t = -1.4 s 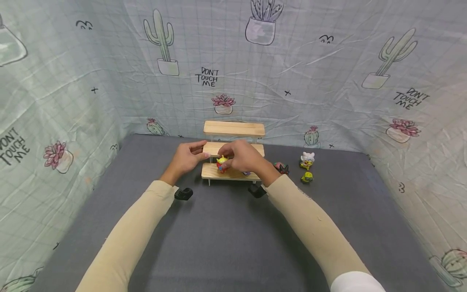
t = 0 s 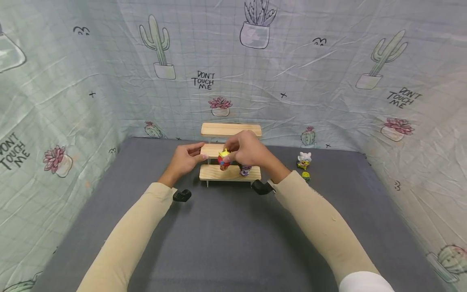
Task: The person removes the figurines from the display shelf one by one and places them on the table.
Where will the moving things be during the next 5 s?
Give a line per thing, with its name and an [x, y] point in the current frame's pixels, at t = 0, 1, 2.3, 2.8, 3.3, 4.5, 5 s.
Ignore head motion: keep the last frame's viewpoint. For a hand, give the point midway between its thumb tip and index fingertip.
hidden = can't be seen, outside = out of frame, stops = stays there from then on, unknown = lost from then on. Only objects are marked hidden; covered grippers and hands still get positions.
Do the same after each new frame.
red and yellow figurine: [224, 159] [263, 169] [280, 177] [280, 181] stops
right hand: [221, 156] [262, 165] [279, 176] [279, 180] stops

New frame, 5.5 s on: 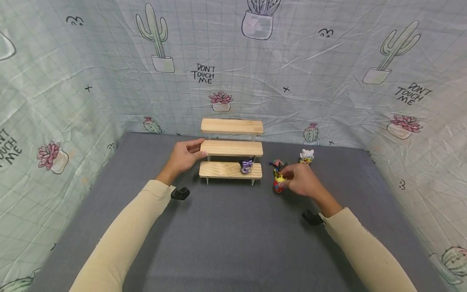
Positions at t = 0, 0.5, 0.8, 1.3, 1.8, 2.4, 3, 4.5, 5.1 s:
purple and black figurine: [247, 166] [247, 166] [247, 166] [247, 166] [247, 166] [246, 166] [246, 167] [282, 165] [298, 170]
right hand: [279, 181] [280, 181] [279, 182] [283, 174] [268, 165] [248, 163] [242, 166] [280, 164] [297, 170]

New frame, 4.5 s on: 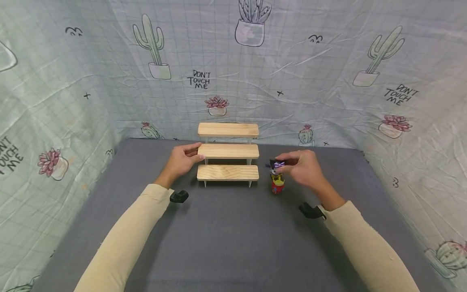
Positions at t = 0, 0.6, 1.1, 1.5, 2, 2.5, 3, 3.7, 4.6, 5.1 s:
purple and black figurine: [277, 166] [293, 171] [301, 180] [302, 184] [303, 187] [303, 189] stops
right hand: [275, 165] [292, 170] [300, 179] [302, 184] [302, 188] [301, 189] [303, 190] [301, 192] [308, 184] [289, 163]

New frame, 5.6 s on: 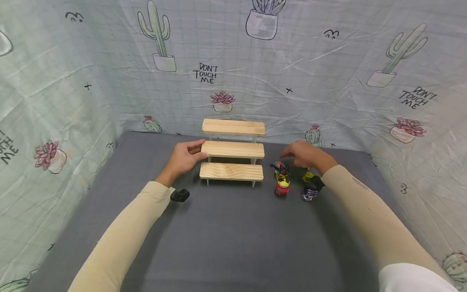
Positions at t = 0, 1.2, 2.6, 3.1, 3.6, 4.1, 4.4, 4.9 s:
small pink figurine: [278, 165] [279, 163] [281, 155] stops

